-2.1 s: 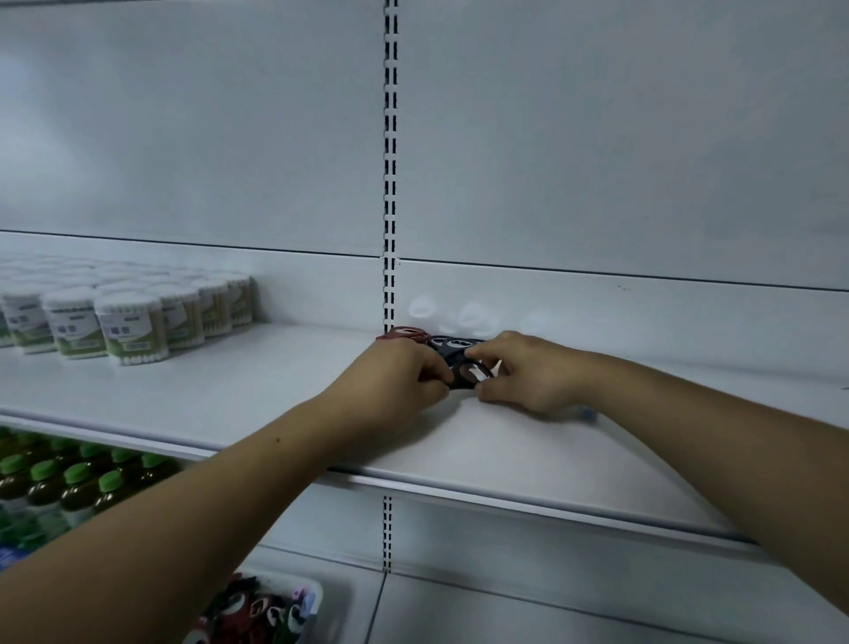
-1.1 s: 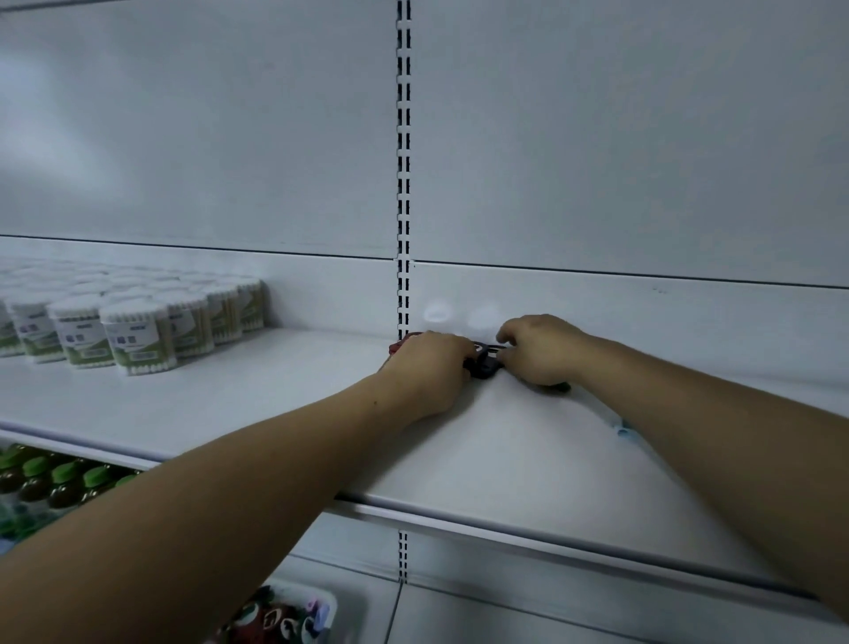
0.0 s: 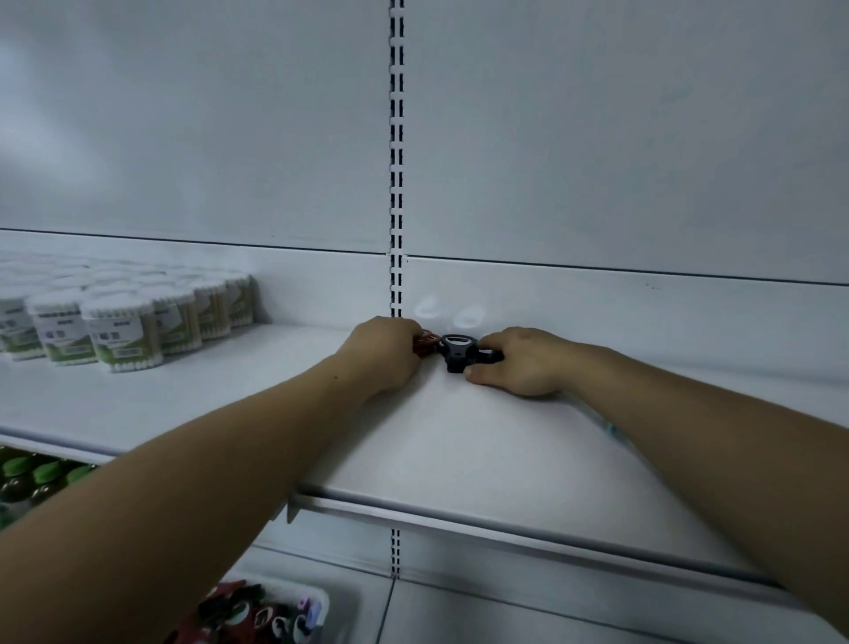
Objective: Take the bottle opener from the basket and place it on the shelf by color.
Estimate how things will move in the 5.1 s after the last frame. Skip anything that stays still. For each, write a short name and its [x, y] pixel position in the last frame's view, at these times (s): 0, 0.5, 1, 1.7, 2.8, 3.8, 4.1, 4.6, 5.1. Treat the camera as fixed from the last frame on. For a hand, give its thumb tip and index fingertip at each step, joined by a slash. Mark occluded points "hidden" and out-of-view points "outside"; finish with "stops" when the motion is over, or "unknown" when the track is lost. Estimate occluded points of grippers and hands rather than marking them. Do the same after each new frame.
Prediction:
left hand: [413, 351]/[419, 336] [456, 355]/[448, 304] [415, 339]/[416, 329] [401, 356]/[413, 339] [404, 363]/[410, 325] [447, 337]/[439, 301] [638, 435]/[633, 386] [646, 398]/[643, 362] [676, 391]/[676, 382]
right hand: [464, 370]/[471, 357] [475, 366]/[485, 366] [458, 365]/[443, 337] [487, 371]/[482, 347] [539, 369]/[535, 358] [634, 357]/[629, 344] [709, 395]/[676, 389] [701, 398]/[682, 393] [704, 395]/[695, 390]

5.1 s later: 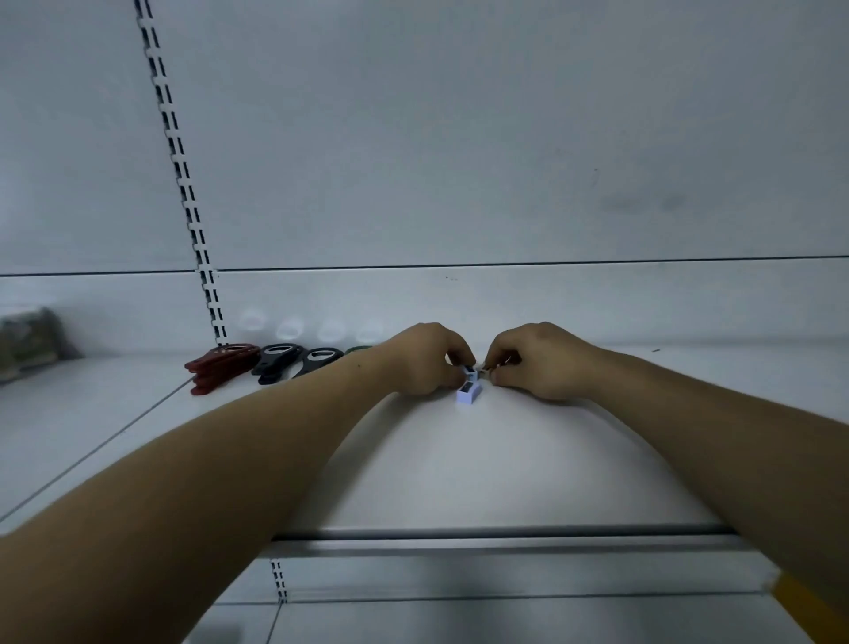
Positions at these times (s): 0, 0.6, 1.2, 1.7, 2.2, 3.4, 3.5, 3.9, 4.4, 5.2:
light blue pencil sharpener: hidden hidden hidden hidden [463, 369] [521, 350] [521, 350] [521, 350] hidden hidden
light blue pencil sharpener: [470, 374] [468, 370] [463, 371] [469, 369] [475, 367] [533, 350] [533, 350] [533, 350] hidden hidden
gold pencil sharpener: [486, 374] [482, 375] hidden hidden [489, 367] [547, 350] [547, 350] [547, 350] hidden hidden
lavender pencil sharpener: [467, 393] [467, 393] [465, 392] [501, 371] [504, 366] [562, 351] [562, 351] hidden hidden hidden
left hand: [465, 372]/[473, 363] [465, 373]/[470, 355] [463, 371]/[476, 353] [489, 370]/[490, 354] [465, 373]/[465, 349] [496, 358]/[482, 325] [472, 367]/[456, 331] outside outside outside
right hand: [489, 372]/[485, 368] [490, 370]/[481, 364] [460, 391]/[465, 381] [517, 370]/[511, 356] [504, 372]/[495, 329] [519, 320]/[522, 298] [481, 319]/[487, 293] outside/[29, 381] outside outside

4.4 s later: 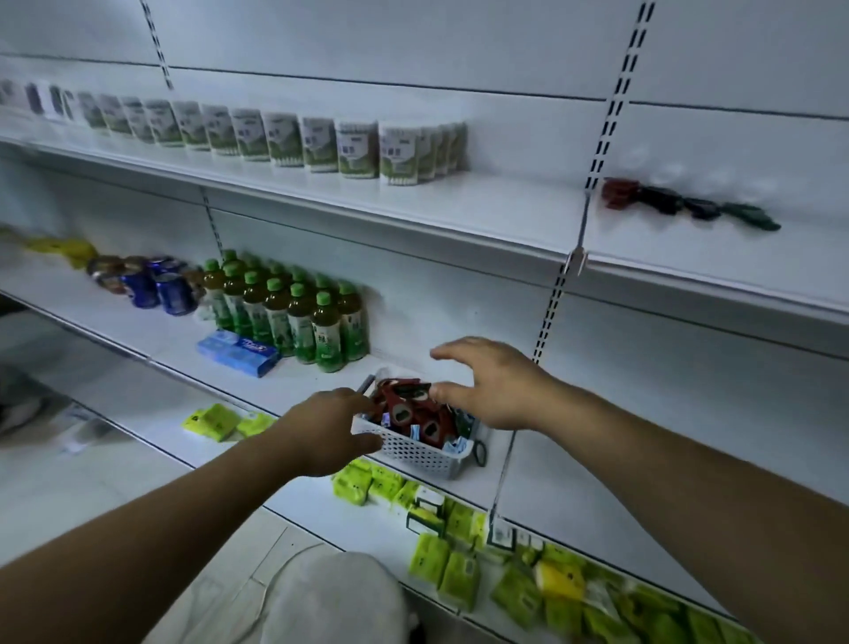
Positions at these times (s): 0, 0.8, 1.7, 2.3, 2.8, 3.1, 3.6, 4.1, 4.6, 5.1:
red bottle opener: hidden hidden hidden hidden hidden hidden [389, 365] [387, 351] [394, 345] [451, 307]
red bottle opener: hidden hidden hidden hidden hidden hidden hidden hidden [444, 362] [505, 349]
red bottle opener: hidden hidden hidden hidden hidden hidden hidden hidden [441, 399] [499, 419]
black bottle opener: hidden hidden hidden hidden hidden hidden hidden hidden [453, 380] [520, 388]
green bottle opener: hidden hidden hidden hidden hidden hidden hidden hidden [462, 402] [530, 444]
green bottle opener: hidden hidden hidden [408, 407] [403, 407] [400, 406] [396, 390] [399, 372] [406, 369] [459, 348]
pink pencil sharpener: hidden hidden hidden hidden hidden hidden [395, 386] [396, 369] [402, 366] [453, 341]
left hand: [383, 437]/[376, 402] [421, 427]/[404, 389] [412, 434]/[414, 392] [402, 411]/[413, 387] [394, 410]/[410, 386] [393, 412]/[408, 388] [391, 395]/[401, 369] [393, 378]/[404, 356] [404, 375]/[414, 356] [436, 358]/[479, 330]
right hand: [428, 384]/[429, 347] [464, 461]/[471, 454] [421, 420]/[432, 394] [437, 407]/[436, 393] [433, 409]/[432, 380] [427, 408]/[430, 388] [450, 408]/[441, 391] [455, 391]/[450, 389] [461, 360]/[454, 358] [540, 354]/[523, 339]

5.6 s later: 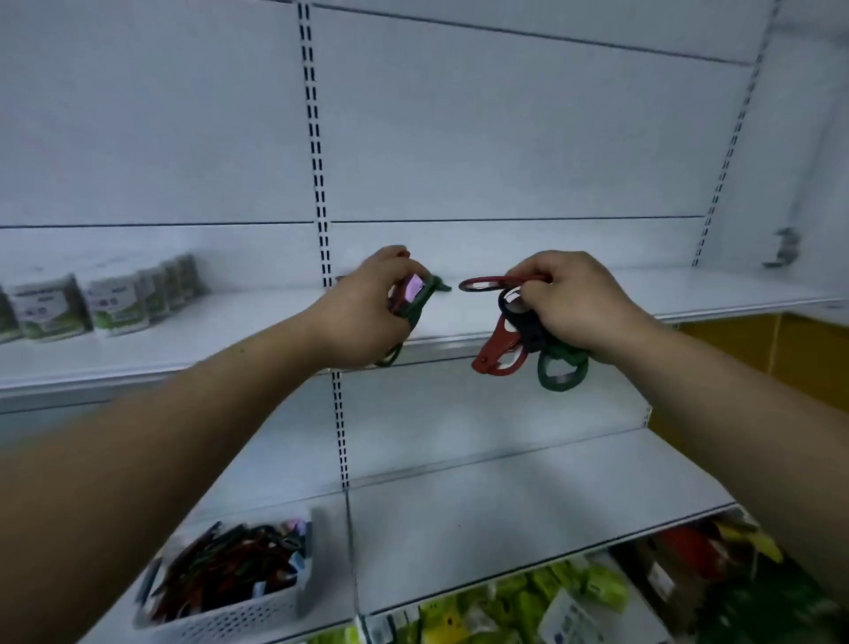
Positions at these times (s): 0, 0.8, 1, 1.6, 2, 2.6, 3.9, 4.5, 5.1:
red bottle opener: [401, 289] [557, 263] [553, 266] [540, 273] [489, 289] [424, 310] [472, 302] [471, 295] [472, 295]
red bottle opener: [491, 283] [573, 272] [567, 274] [544, 273] [510, 271] [451, 297] [470, 298] [470, 292] hidden
red bottle opener: hidden hidden hidden hidden [505, 303] hidden [510, 307] [506, 298] [474, 266]
red bottle opener: [500, 351] [616, 278] [616, 278] hidden hidden hidden hidden hidden hidden
black bottle opener: [523, 319] [585, 292] [578, 295] [559, 297] stops
green bottle opener: [562, 368] [629, 295] stops
green bottle opener: [419, 300] [570, 290] [575, 290] [572, 293] [572, 293] [572, 293] [572, 293] [572, 293] hidden
green bottle opener: [391, 353] hidden hidden [543, 290] stops
pink pencil sharpener: [413, 287] [581, 277] [585, 276] [574, 273] stops
left hand: [417, 301]/[433, 285] [554, 297]/[565, 284] [576, 302]/[569, 285] [566, 279]/[560, 265] [489, 292]/[499, 283] [414, 308]/[418, 301] [463, 301]/[457, 284] [468, 301]/[461, 282] [464, 303]/[472, 278]
right hand: [526, 283]/[499, 276] [595, 273]/[583, 278] [584, 275]/[574, 280] [548, 269]/[544, 272] [512, 259]/[512, 262] [468, 306]/[451, 300] [513, 304]/[500, 290] [506, 300]/[507, 296] [492, 257]/[482, 244]

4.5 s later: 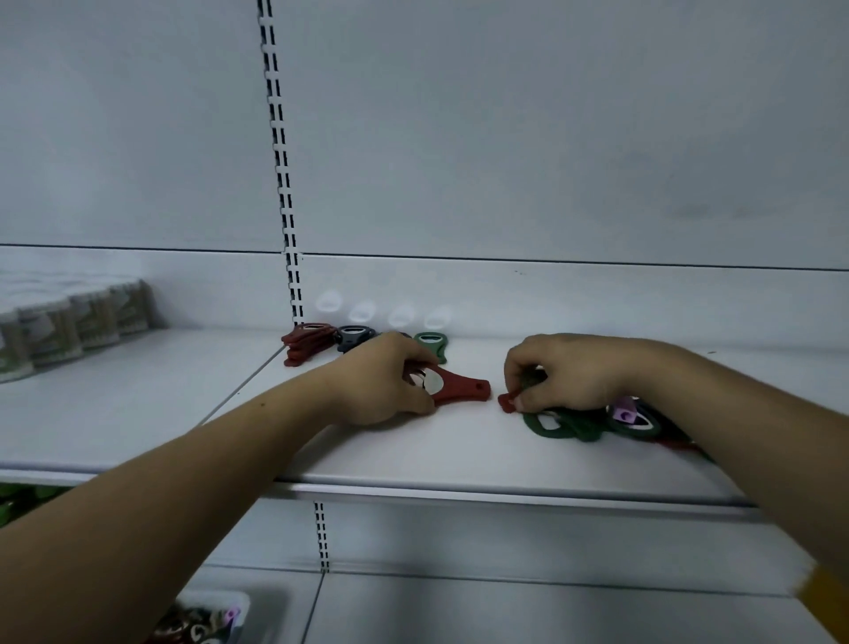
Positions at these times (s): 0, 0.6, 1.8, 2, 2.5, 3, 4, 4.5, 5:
red bottle opener: [448, 388] [447, 389] [474, 384] [461, 370] [474, 366] [488, 382] [474, 377] [480, 377] [481, 378]
red bottle opener: [511, 400] [467, 339] [474, 376] [466, 363] [479, 356] [488, 373] hidden hidden hidden
red bottle opener: [691, 431] [691, 431] [691, 431] [691, 431] [699, 433] [683, 429] [476, 355] [489, 362] [489, 362]
black bottle opener: [623, 400] [623, 400] [623, 400] [623, 400] [623, 400] [623, 400] [623, 400] [600, 394] [600, 355]
green bottle opener: [634, 420] hidden [601, 397] [583, 394] stops
left hand: [436, 400]/[440, 362] [430, 401]/[454, 361] [463, 382]/[485, 357] [453, 373]/[473, 347] [471, 369]/[486, 343] [470, 383]/[489, 354] [463, 363]/[471, 328] [470, 366]/[479, 346] [473, 367]/[482, 349]
right hand: [505, 405]/[511, 397] [497, 328]/[484, 306] [568, 392]/[562, 349] [614, 392]/[604, 346] [646, 411]/[621, 383] [645, 407]/[624, 388] [557, 375]/[563, 348] [600, 412]/[584, 380] [643, 358]/[625, 354]

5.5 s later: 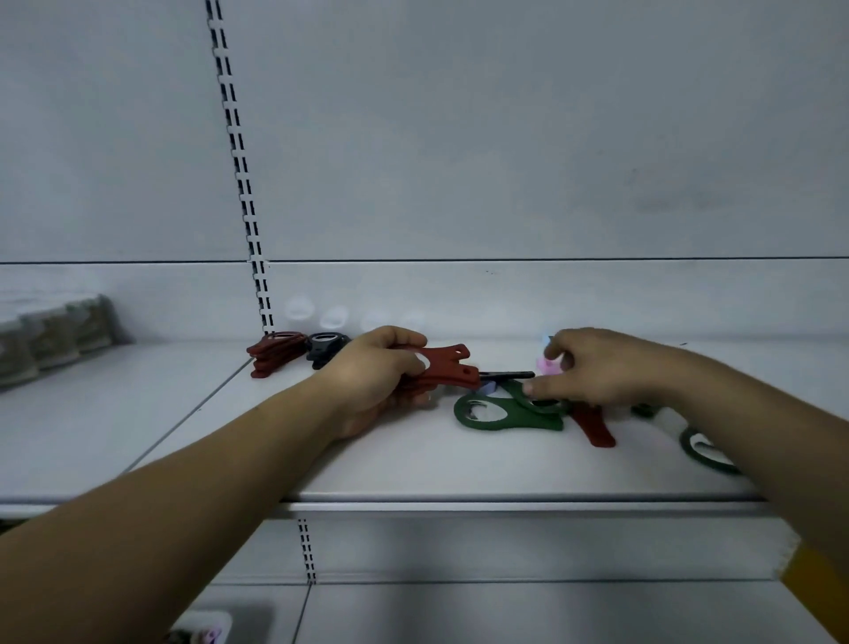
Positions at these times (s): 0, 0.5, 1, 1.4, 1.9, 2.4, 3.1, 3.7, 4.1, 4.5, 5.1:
stack of red bottle openers: [277, 352] [277, 352] [277, 352] [277, 352] [277, 352] [277, 352] [277, 352] [277, 352] [277, 352] [272, 358] [218, 349]
red bottle opener: [435, 373] [446, 378] [428, 376] [441, 377] [380, 368] [302, 386] [266, 321] [261, 326] [259, 326] [268, 329] [263, 332]
red bottle opener: [592, 425] [586, 394] [445, 347] [438, 363] hidden hidden hidden hidden hidden hidden hidden
black bottle opener: [501, 376] [508, 375] hidden hidden hidden hidden hidden hidden [480, 374] stops
left hand: [419, 366]/[429, 347] [436, 369]/[445, 349] [426, 339]/[455, 348] [413, 366]/[439, 346] [379, 363]/[386, 349] [302, 414]/[304, 358] [246, 415]/[239, 394] [263, 393]/[249, 350] [263, 387]/[263, 345] [274, 383]/[286, 347] [282, 368]/[289, 352]
right hand: [517, 387]/[540, 361] [596, 406]/[603, 393] [463, 366]/[443, 344] [446, 393]/[448, 359] [383, 363]/[388, 362] [318, 394]/[334, 389] [289, 332]/[297, 344] [275, 329]/[284, 345] [263, 344]/[268, 349] [277, 354]/[276, 344] [257, 342]/[280, 342]

